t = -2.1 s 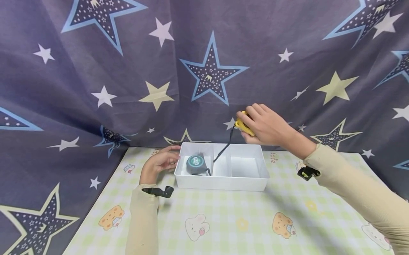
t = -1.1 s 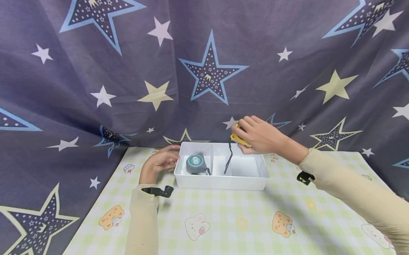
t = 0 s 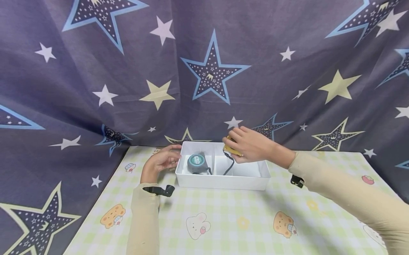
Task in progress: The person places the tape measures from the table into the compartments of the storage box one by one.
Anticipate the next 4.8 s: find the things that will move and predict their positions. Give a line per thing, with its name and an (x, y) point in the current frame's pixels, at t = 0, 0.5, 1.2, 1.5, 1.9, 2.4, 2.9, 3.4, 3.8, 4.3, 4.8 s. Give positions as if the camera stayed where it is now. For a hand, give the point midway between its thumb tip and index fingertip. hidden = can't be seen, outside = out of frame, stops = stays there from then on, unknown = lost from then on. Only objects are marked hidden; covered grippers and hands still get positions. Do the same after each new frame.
yellow tape measure with black wrist strap: (233, 148) (227, 151) (229, 152) (235, 147) (238, 146) (236, 153) (242, 161) (241, 160) (231, 159) (225, 160) (221, 159)
right hand: (222, 147) (216, 149) (219, 150) (225, 146) (229, 144) (226, 151) (232, 159) (231, 159) (221, 158) (214, 160) (211, 159)

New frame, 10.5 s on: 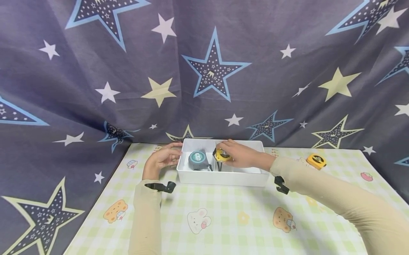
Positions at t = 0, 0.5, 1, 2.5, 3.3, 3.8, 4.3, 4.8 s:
yellow tape measure with black wrist strap: (223, 155) (223, 155) (222, 155) (222, 156) (222, 157) (222, 160) (223, 163) (223, 163)

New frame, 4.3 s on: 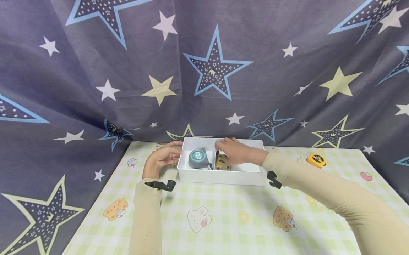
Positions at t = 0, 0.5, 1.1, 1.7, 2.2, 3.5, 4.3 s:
right hand: (215, 156) (215, 154) (216, 154) (223, 148) (249, 133) (302, 149) (303, 154)

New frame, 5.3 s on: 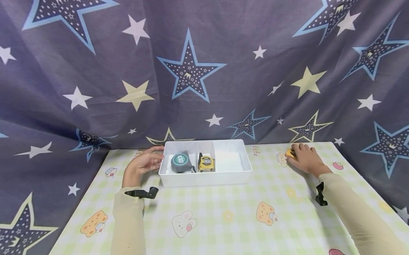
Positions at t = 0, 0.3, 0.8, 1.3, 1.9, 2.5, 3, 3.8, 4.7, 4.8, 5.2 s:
orange-yellow tape measure with black label: (292, 153) (292, 153) (292, 153) (291, 153) (290, 153) (281, 149) (273, 146) (260, 144) (249, 143) (247, 143) (243, 142)
right hand: (283, 153) (284, 153) (284, 153) (283, 153) (283, 151) (274, 148) (265, 144) (252, 143) (241, 142) (239, 142) (234, 140)

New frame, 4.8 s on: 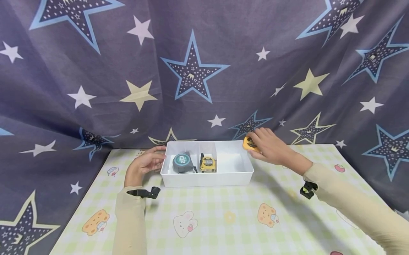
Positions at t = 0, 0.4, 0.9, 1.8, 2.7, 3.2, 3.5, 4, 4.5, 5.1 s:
orange-yellow tape measure with black label: (250, 144) (246, 143) (240, 142) (234, 145) (229, 150) (228, 150) (228, 151) (225, 152) stops
right hand: (241, 143) (236, 141) (232, 141) (225, 145) (220, 150) (221, 150) (220, 152) (218, 153) (216, 153) (215, 154)

